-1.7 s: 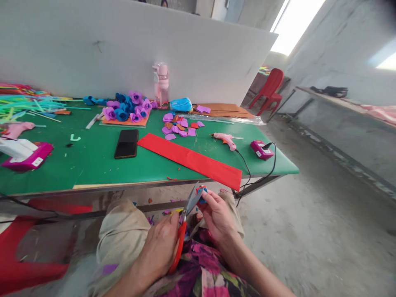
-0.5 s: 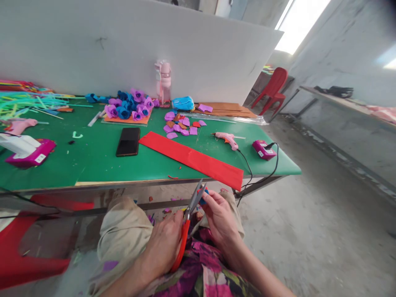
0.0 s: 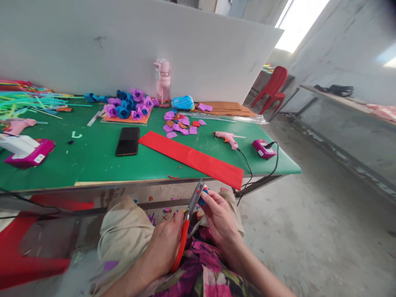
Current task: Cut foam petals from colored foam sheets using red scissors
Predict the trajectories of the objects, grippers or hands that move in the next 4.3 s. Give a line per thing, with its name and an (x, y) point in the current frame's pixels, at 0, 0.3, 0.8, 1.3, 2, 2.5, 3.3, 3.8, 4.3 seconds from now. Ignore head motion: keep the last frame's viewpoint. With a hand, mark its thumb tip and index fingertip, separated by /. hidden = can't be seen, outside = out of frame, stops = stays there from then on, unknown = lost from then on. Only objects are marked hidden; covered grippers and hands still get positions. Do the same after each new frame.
red-handled scissors: (186, 216) (186, 217) (183, 221) (175, 226) (170, 200) (169, 203) (177, 222) stops
blue foam petal: (203, 197) (202, 198) (202, 200) (200, 203) (185, 211) (194, 200) (199, 203) stops
red foam petal: hidden hidden (204, 192) (202, 197) (184, 208) (193, 196) (194, 198) stops
left hand: (182, 230)/(186, 226) (180, 232)/(186, 227) (176, 238)/(182, 230) (175, 239)/(176, 239) (182, 215)/(176, 208) (175, 219)/(178, 212) (167, 237)/(175, 231) (171, 239)/(178, 232) (167, 242)/(173, 237)
right hand: (203, 193)/(202, 193) (203, 193)/(202, 193) (202, 196)/(201, 198) (200, 200)/(200, 203) (182, 212)/(183, 214) (194, 199)/(193, 200) (196, 202)/(196, 204) stops

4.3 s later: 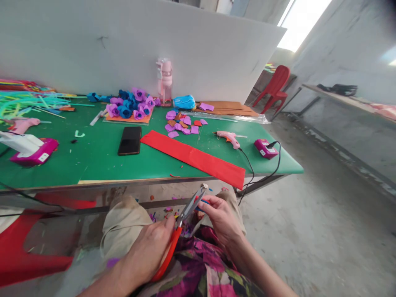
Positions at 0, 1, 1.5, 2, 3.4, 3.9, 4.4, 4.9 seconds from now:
red-handled scissors: (179, 224) (175, 228) (171, 231) (171, 233) (170, 207) (167, 202) (164, 204) (148, 217)
blue foam petal: (202, 204) (197, 213) (196, 219) (193, 226) (186, 216) (182, 215) (184, 214) (191, 202)
red foam petal: (196, 199) (192, 207) (191, 212) (190, 217) (186, 213) (183, 209) hidden hidden
left hand: (169, 241)/(175, 235) (163, 244)/(172, 235) (159, 242)/(166, 239) (157, 245)/(167, 241) (182, 220)/(177, 210) (180, 217)/(174, 207) (177, 217)/(172, 213) (161, 227)/(157, 225)
right hand: (198, 203)/(197, 204) (193, 211)/(193, 212) (194, 217)/(190, 216) (191, 223)/(188, 221) (183, 219)/(182, 214) (198, 197)/(186, 210) (185, 213)/(187, 215) (194, 203)/(193, 204)

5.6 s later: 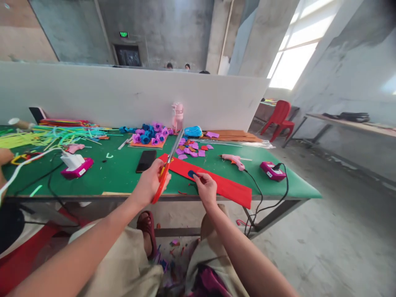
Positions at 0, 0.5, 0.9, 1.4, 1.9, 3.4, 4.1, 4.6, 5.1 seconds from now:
red-handled scissors: (166, 167) (183, 152) (172, 133) (169, 144) (172, 144) (175, 145) (168, 150) (169, 150) (173, 151)
blue foam petal: (192, 174) (179, 172) (178, 139) (181, 135) (184, 136) (183, 140) hidden hidden (201, 143)
red foam petal: hidden hidden hidden hidden hidden (184, 155) (200, 142) (203, 146) (206, 151)
left hand: (171, 176)/(167, 172) (185, 161)/(182, 157) (179, 143)/(172, 139) (181, 152)/(175, 149) (182, 153)/(176, 151) (186, 155)/(178, 153) (181, 154)/(176, 155) (177, 156)/(174, 155) (180, 159)/(177, 158)
right hand: (195, 175)/(194, 175) (195, 176)/(194, 176) (188, 153)/(189, 156) (183, 155)/(184, 158) (185, 155)/(188, 156) (185, 157)/(185, 159) (202, 146)/(201, 148) (208, 147)/(207, 147) (205, 152)/(208, 152)

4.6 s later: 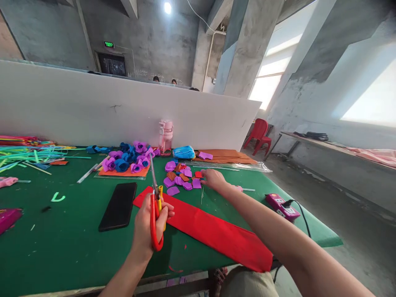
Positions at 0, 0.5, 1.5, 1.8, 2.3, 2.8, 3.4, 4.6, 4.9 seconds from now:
red-handled scissors: (156, 194) (161, 196) (163, 198) (164, 198) (160, 196) (160, 195) (160, 195) (154, 193) (153, 193)
blue foam petal: hidden (202, 181) (203, 173) (204, 174) (188, 180) stops
red foam petal: (199, 175) (202, 180) stops
left hand: (168, 204)/(163, 200) (172, 209)/(168, 206) (173, 211)/(171, 207) (174, 212)/(171, 208) (170, 210)/(168, 207) (171, 210)/(168, 208) (171, 210)/(168, 207) (166, 207)/(162, 205) (165, 207)/(161, 204)

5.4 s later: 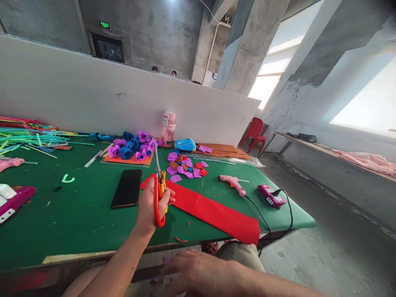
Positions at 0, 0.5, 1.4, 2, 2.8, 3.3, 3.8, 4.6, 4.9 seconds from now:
red-handled scissors: (160, 177) (155, 179) (154, 177) (169, 179) (190, 207) (189, 200) (188, 203) (186, 200) (189, 199)
long red foam sheet: (202, 208) (202, 208) (202, 208) (202, 208) (199, 202) (200, 206) (220, 253) (195, 250) (194, 246)
purple foam petal: (173, 156) (173, 156) (181, 175) (190, 195) (193, 228) (191, 221) (189, 222) (185, 216) (182, 215)
left hand: (172, 189)/(167, 186) (168, 188)/(164, 184) (165, 186)/(161, 184) (189, 195)/(177, 187) (193, 225)/(187, 213) (189, 220)/(185, 207) (187, 214)/(184, 210) (184, 210)/(180, 203) (183, 211)/(181, 202)
right hand: outside (180, 154)/(180, 157) unknown

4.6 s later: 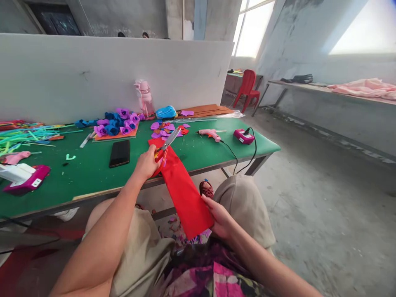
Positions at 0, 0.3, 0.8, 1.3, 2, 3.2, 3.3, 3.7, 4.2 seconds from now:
red-handled scissors: (162, 151) (165, 150) (155, 154) (182, 197) (192, 198) (191, 196) (181, 188) (158, 206) (165, 199)
long red foam sheet: (181, 186) (179, 183) (174, 176) (171, 171) (171, 169) (171, 169) (172, 168) (178, 172) (176, 176)
purple foam petal: (164, 163) (162, 163) (161, 166) (178, 217) (183, 217) (182, 218) (183, 213) (189, 211) (187, 215)
left hand: (162, 158)/(158, 155) (162, 159)/(160, 154) (158, 165)/(154, 160) (179, 210)/(177, 203) (181, 208)/(183, 202) (183, 205)/(180, 199) (180, 198)/(176, 194) (175, 212)/(167, 211) (182, 210)/(174, 204)
right hand: (200, 195)/(195, 199) (191, 211)/(189, 207) (194, 201)/(187, 203) (192, 208)/(186, 209) (192, 210)/(185, 211) (184, 217)/(185, 218) (185, 216)/(187, 220) (191, 214)/(195, 217) (195, 208)/(192, 212)

